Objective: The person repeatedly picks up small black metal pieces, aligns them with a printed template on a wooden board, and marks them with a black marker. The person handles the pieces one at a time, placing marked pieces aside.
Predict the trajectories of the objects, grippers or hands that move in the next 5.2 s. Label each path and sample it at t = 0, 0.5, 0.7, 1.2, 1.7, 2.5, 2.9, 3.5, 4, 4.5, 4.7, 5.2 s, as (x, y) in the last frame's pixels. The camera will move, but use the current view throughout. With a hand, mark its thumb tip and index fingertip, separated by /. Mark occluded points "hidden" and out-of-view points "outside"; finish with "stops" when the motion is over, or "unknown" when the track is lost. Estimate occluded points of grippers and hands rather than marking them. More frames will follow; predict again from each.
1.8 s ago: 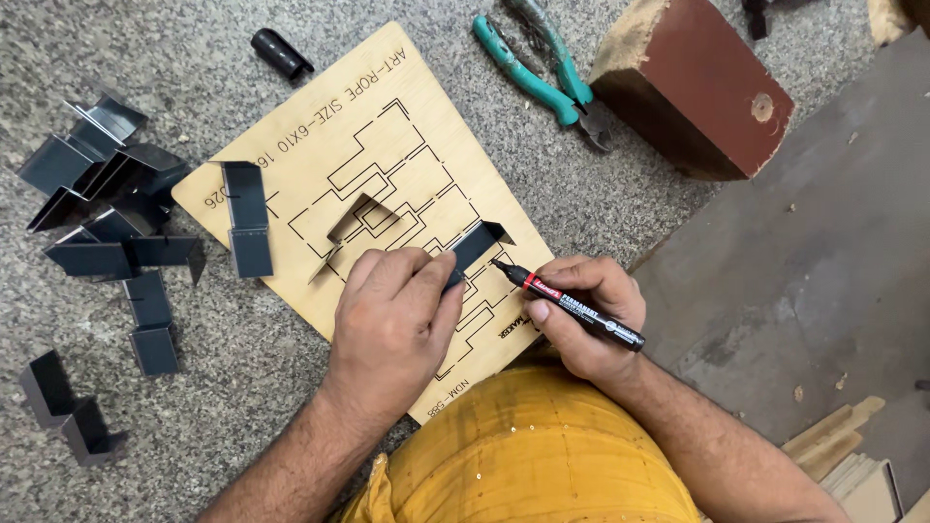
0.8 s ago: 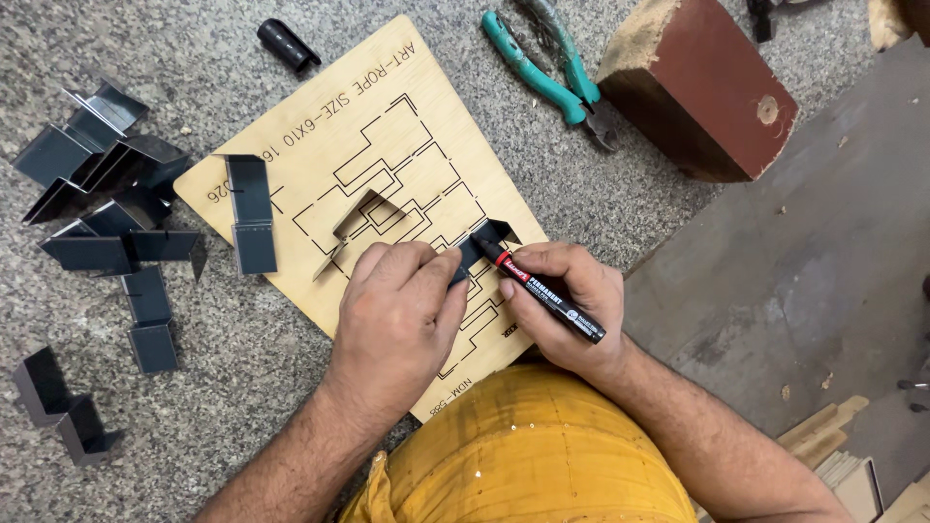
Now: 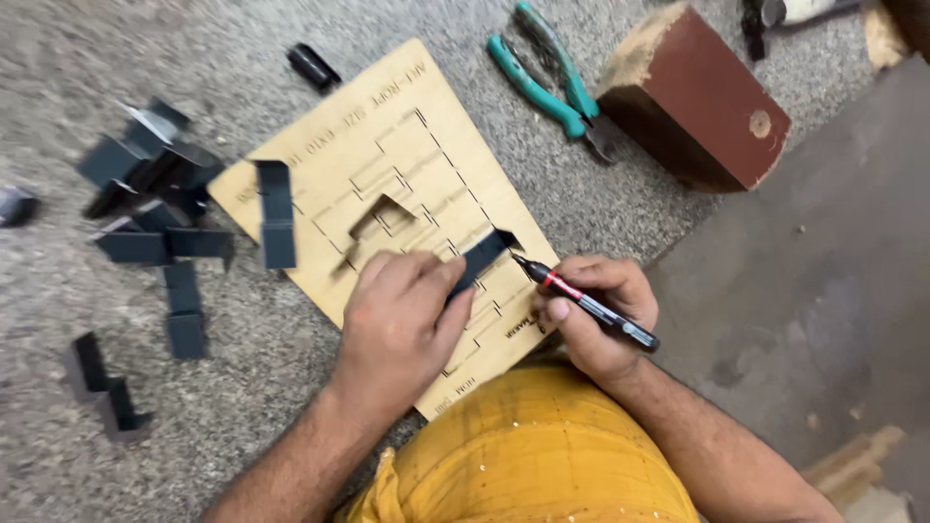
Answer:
black permanent marker: (587, 304) (586, 288) (586, 290) (590, 291) (583, 302) (569, 303) (555, 300) (544, 290) (545, 295) (544, 296) (569, 301) (585, 301)
bent black metal strip: (477, 259) (236, 215) stops
bent black metal strip: (368, 224) (368, 224) (368, 224) (455, 243) (476, 258) (482, 253) (481, 253) (479, 255) (477, 258) (476, 256) (477, 256) (479, 246)
left hand: (466, 295)/(461, 264) (279, 274)/(164, 247) (377, 278)/(323, 242) (445, 279)/(438, 266) (477, 297)/(459, 259) (470, 284)/(458, 255) (468, 282)/(457, 253) (470, 282)/(460, 255) (468, 283)/(458, 256) (469, 283)/(457, 257) (468, 285)/(457, 257) (466, 280)/(473, 246)
right hand: (556, 303)/(578, 281) (556, 287)/(573, 267) (556, 289)/(575, 270) (560, 292)/(578, 270) (550, 300)/(568, 279) (537, 299)/(553, 278) (523, 291)/(541, 270) (513, 285)/(528, 262) (514, 288)/(529, 268) (515, 288)/(528, 270) (534, 288)/(555, 272) (554, 300)/(573, 277)

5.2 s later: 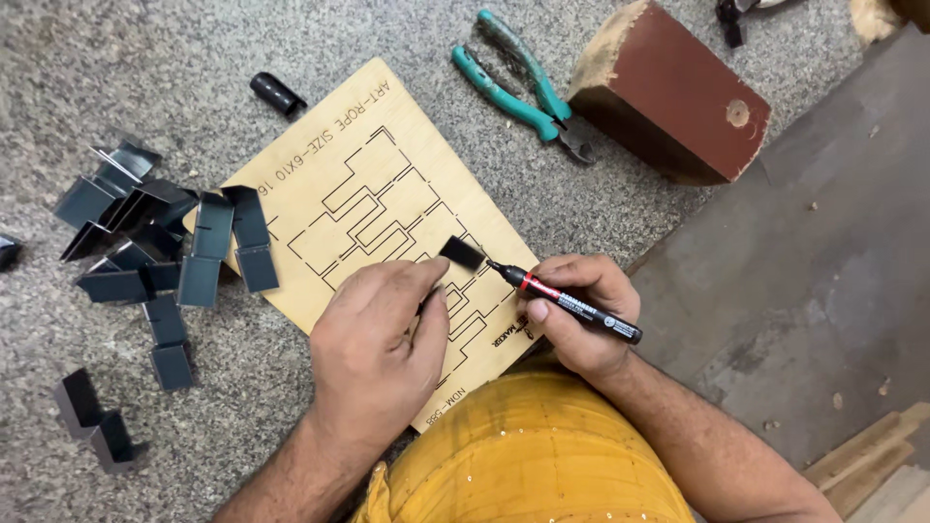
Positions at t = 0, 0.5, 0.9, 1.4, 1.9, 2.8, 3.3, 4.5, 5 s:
black permanent marker: (567, 302) (554, 309) (546, 309) (545, 306) (540, 306) (545, 298) (562, 272) (511, 188) (595, 296)
black marker cap: (276, 94) (276, 94) (276, 94) (276, 94) (276, 94) (276, 94) (276, 94) (291, 66) (444, 256)
bent black metal strip: (453, 257) (450, 274) (459, 264) (462, 257) (462, 262) (466, 259) (468, 271) (177, 349) (177, 349)
left hand: (436, 297)/(436, 263) (450, 287)/(448, 251) (444, 267)/(445, 255) (443, 259)/(446, 253) (444, 265)/(445, 254) (446, 262)/(447, 254) (465, 273)/(460, 244) (240, 106)/(277, 76) (435, 314)/(454, 283)
right hand: (535, 304)/(552, 279) (525, 307)/(541, 286) (513, 301)/(531, 282) (512, 297)/(530, 278) (507, 295)/(523, 277) (514, 289)/(531, 272) (537, 275)/(546, 258) (510, 197)/(497, 168) (579, 311)/(580, 279)

